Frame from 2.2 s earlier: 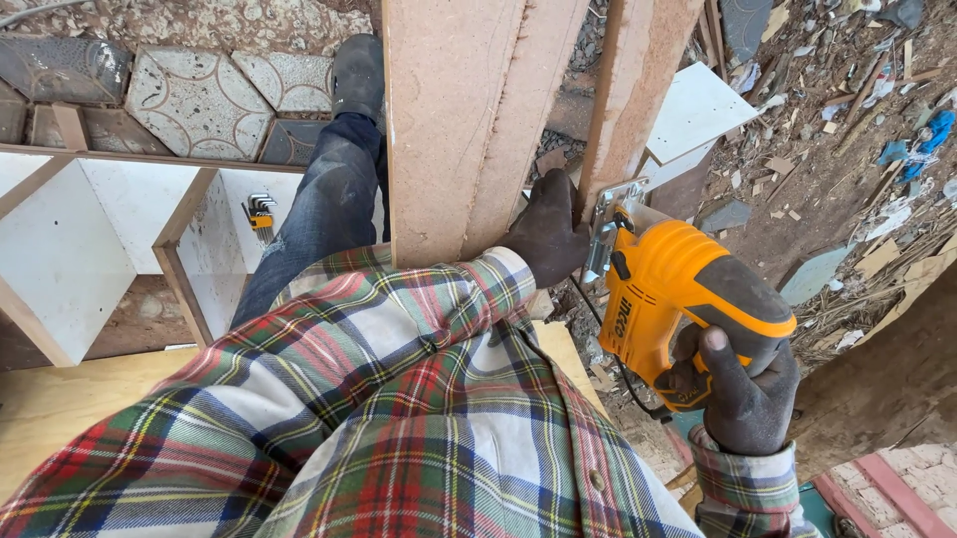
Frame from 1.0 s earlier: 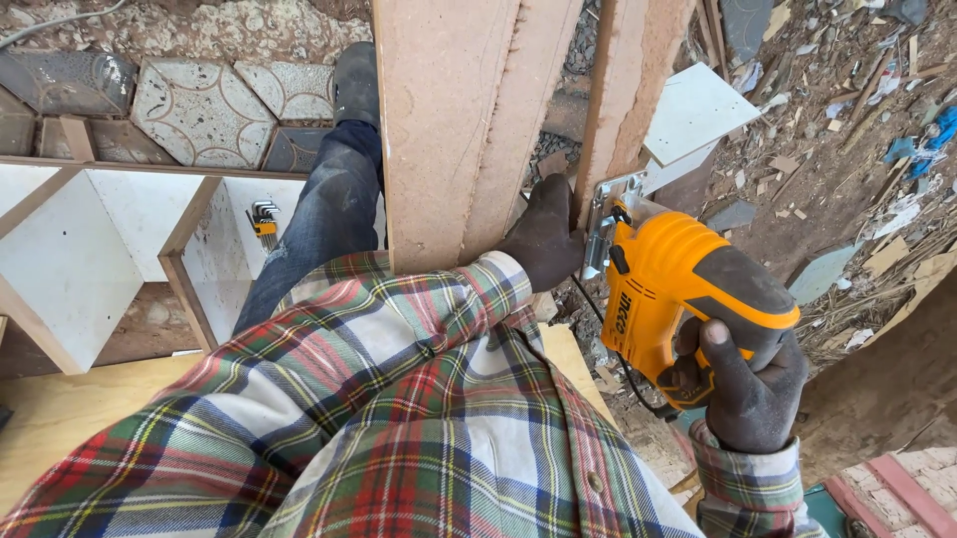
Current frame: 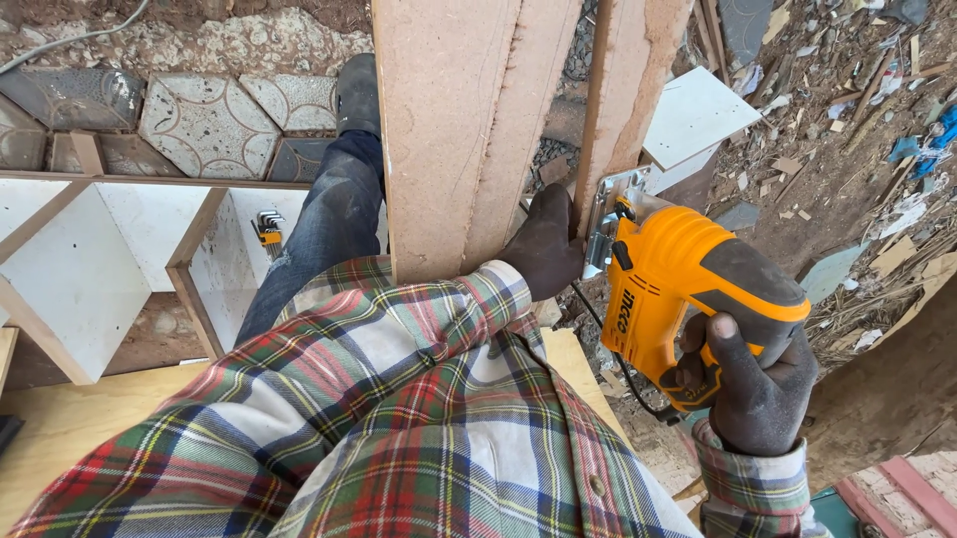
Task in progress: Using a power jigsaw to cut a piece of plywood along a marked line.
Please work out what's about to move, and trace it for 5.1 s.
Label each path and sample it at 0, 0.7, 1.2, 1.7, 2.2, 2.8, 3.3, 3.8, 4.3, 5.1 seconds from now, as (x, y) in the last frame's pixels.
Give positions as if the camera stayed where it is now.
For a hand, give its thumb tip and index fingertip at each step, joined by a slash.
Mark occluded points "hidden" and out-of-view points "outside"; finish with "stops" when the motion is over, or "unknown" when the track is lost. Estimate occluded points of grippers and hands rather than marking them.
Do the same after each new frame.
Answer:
orange and black power jigsaw: (686, 290) (692, 279) (693, 271) (697, 263) (704, 254) (708, 246) (712, 235) (714, 226) (720, 216) (729, 197)
left hand: (581, 243)/(574, 219) (579, 243)/(572, 221) (577, 243)/(570, 221) (576, 242)/(568, 222) (579, 241)/(569, 223) (575, 243)/(568, 224) (574, 244)/(569, 225) (576, 241)/(568, 225) (599, 169)/(597, 171) (610, 111)/(596, 135)
right hand: (721, 316)/(725, 281) (728, 305)/(733, 269) (730, 297)/(726, 268) (735, 291)/(729, 261) (741, 279)/(736, 247) (749, 268)/(744, 235) (756, 259)/(751, 225) (760, 248)/(755, 216) (768, 239)/(762, 203) (779, 219)/(774, 184)

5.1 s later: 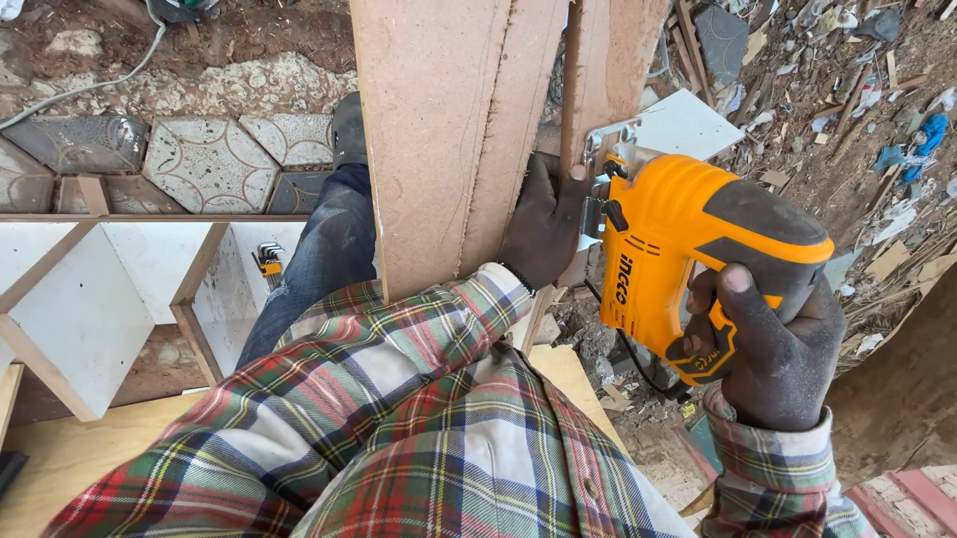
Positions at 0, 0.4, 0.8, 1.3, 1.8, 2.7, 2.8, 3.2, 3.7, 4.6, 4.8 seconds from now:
orange and black power jigsaw: (689, 247) (692, 238) (694, 230) (699, 218) (702, 209) (714, 185) (715, 183) (722, 175) (730, 158) (743, 131) (747, 126)
right hand: (733, 270)/(731, 232) (737, 262)/(732, 223) (738, 253)/(735, 219) (749, 238)/(752, 204) (755, 226)/(762, 190) (770, 195)/(771, 161) (772, 192)/(771, 157) (780, 180)/(799, 126) (792, 161)/(796, 120) (809, 123)/(824, 71) (811, 120)/(818, 79)

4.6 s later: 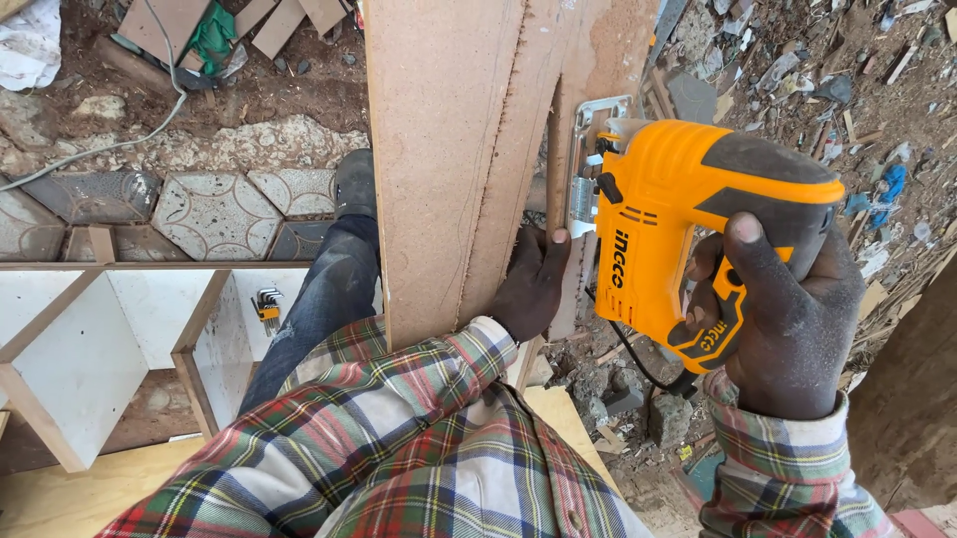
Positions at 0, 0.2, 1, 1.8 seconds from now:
orange and black power jigsaw: (691, 220) (694, 215) (699, 198) (699, 175)
right hand: (739, 219)/(751, 174) (741, 216)/(747, 179) (751, 191)/(749, 162) (757, 165)/(763, 123)

